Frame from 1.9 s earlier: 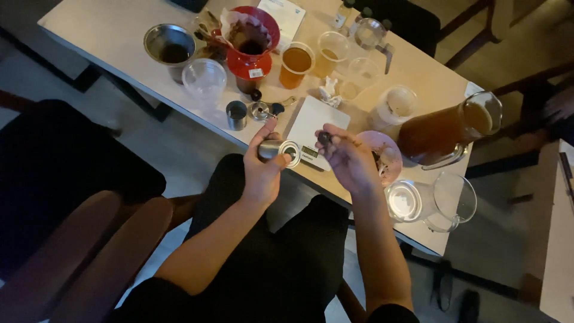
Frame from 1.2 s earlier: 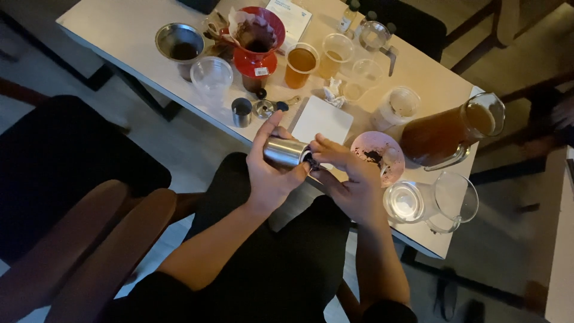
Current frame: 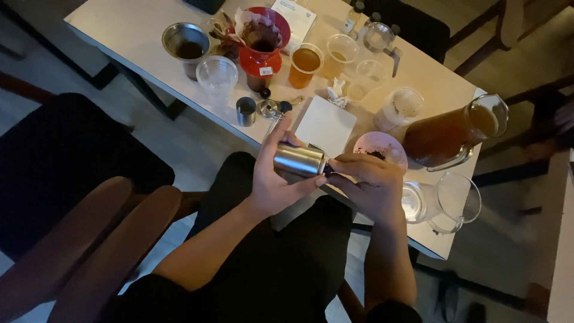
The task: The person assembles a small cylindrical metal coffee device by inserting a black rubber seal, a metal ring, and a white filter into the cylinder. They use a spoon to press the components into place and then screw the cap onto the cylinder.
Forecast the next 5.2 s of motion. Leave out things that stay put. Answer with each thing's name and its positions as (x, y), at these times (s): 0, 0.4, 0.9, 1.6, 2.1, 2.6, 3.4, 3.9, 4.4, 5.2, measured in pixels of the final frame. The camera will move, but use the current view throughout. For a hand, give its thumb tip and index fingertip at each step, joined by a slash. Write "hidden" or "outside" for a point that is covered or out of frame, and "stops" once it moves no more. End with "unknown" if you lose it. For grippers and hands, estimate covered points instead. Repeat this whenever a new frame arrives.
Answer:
steel cylindrical grinder body: (299, 160) (296, 158) (291, 154) (284, 147) (284, 140) (290, 145) (295, 146) stops
small black adjustment knob: (328, 168) (326, 167) (319, 160) (312, 161) (310, 151) (313, 153) (320, 157) stops
left hand: (322, 183)/(282, 119) (318, 181)/(280, 119) (314, 172)/(282, 123) (250, 132)/(255, 128) (256, 123)/(262, 120) (268, 128)/(275, 123) (274, 130)/(283, 129) (273, 134)/(284, 129) (277, 133)/(287, 130) (282, 133)/(289, 131)
right hand: (326, 173)/(330, 166) (324, 173)/(327, 166) (312, 167)/(318, 161) (303, 173)/(316, 157) (309, 155)/(311, 148) (310, 156)/(319, 150) (319, 158)/(333, 163) (314, 165)/(330, 154) (319, 160)/(329, 167) (321, 162)/(333, 170)

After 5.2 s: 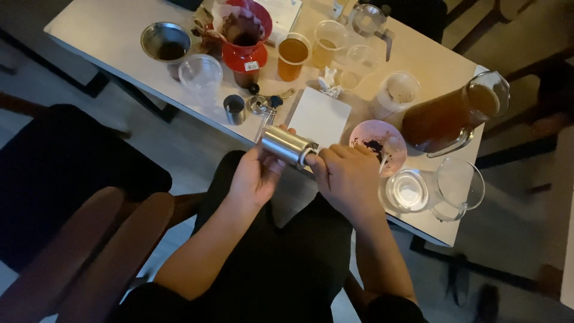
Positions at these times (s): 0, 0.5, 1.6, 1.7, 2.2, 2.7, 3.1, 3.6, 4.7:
steel cylindrical grinder body: (287, 146) (287, 142) (289, 145) (291, 145) (291, 146) (297, 148) (293, 145) (296, 149) (301, 158)
small black adjustment knob: (310, 157) (313, 154) (313, 156) (316, 156) (314, 156) (319, 158) (317, 156) (311, 155) (319, 169)
left hand: (268, 132)/(276, 129) (265, 124)/(276, 121) (266, 128)/(275, 125) (266, 128)/(275, 127) (270, 134)/(277, 130) (279, 133)/(284, 132) (273, 128)/(280, 129) (285, 141)/(288, 141) (286, 147)/(290, 152)
right hand: (309, 160)/(323, 167) (311, 160)/(324, 152) (323, 153)/(328, 161) (313, 161)/(326, 148) (312, 161)/(326, 151) (322, 153)/(332, 159) (310, 154)/(328, 163) (318, 171)/(330, 148) (316, 177)/(318, 152)

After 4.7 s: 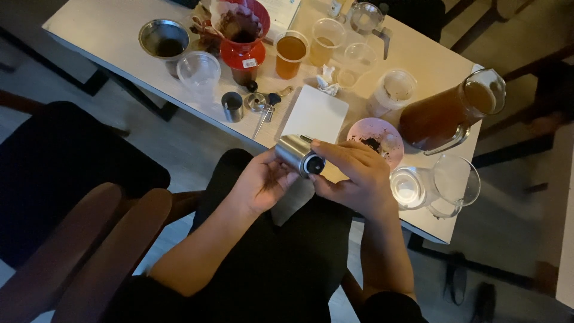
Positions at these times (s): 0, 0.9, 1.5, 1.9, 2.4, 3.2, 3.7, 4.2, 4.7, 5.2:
steel cylindrical grinder body: (298, 154) (287, 142) (286, 142) (292, 148) (290, 146) (287, 146) stops
small black adjustment knob: (315, 165) (313, 153) (312, 150) (317, 159) (315, 157) (311, 154) stops
left hand: (282, 144)/(287, 148) (256, 128)/(263, 129) (258, 127)/(264, 129) (269, 131)/(275, 134) (266, 130)/(273, 133) (267, 134)/(274, 133) (265, 132)/(274, 135) (263, 135)/(274, 141) (263, 134)/(274, 136) (252, 136)/(253, 140)
right hand: (311, 173)/(313, 148) (322, 143)/(322, 168) (311, 157)/(317, 143) (318, 151)/(326, 164) (311, 152)/(323, 162) (310, 158)/(321, 151) (312, 149)/(320, 163) (311, 160)/(314, 147) (312, 160)/(316, 142) (306, 155)/(311, 143)

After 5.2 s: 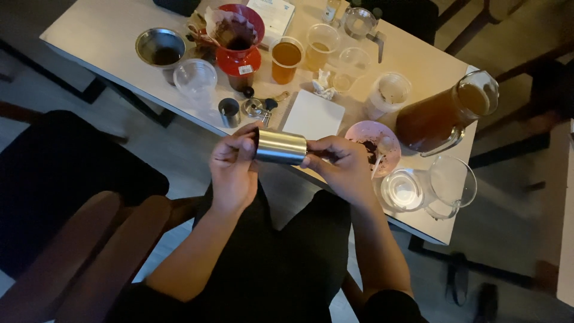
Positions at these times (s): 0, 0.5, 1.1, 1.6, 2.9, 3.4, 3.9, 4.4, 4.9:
steel cylindrical grinder body: (281, 147) (278, 146) (254, 144) (210, 147) (232, 143) (204, 140) (215, 141) (222, 137) (259, 157)
round steel grinder lid: (253, 108) (253, 108) (253, 108) (253, 108) (253, 108) (252, 106) (256, 103) (251, 102) (278, 153)
left hand: (248, 140)/(249, 145) (255, 131)/(259, 138) (251, 141)/(238, 121) (208, 141)/(214, 124) (215, 131)/(234, 141) (184, 134)/(211, 129) (198, 133)/(212, 145) (208, 128)/(220, 136) (260, 150)/(263, 147)
right hand: (302, 159)/(306, 146) (298, 164)/(308, 149) (268, 173)/(275, 164) (273, 161)/(274, 165) (243, 131)/(242, 120) (247, 113)/(253, 99) (246, 110)/(252, 95) (242, 109)/(248, 87) (269, 167)/(269, 137)

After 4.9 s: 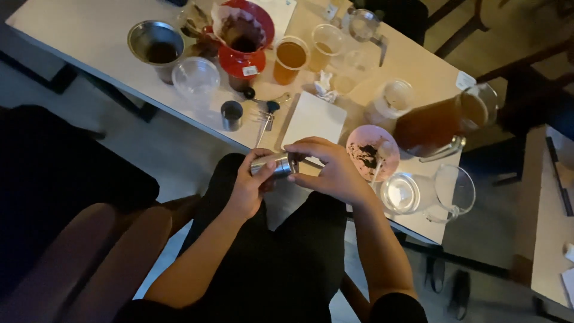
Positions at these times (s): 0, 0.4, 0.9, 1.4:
steel cylindrical grinder body: (271, 166) (293, 174) (303, 161) (311, 154)
round steel grinder lid: (292, 163) (314, 174) (318, 150) (328, 141)
left hand: (273, 159)/(274, 155) (302, 170)/(293, 160) (286, 153)/(290, 149) (249, 124)/(214, 109)
right hand: (287, 179)/(287, 149) (313, 194)/(313, 162) (307, 175)/(312, 139) (322, 154)/(321, 128)

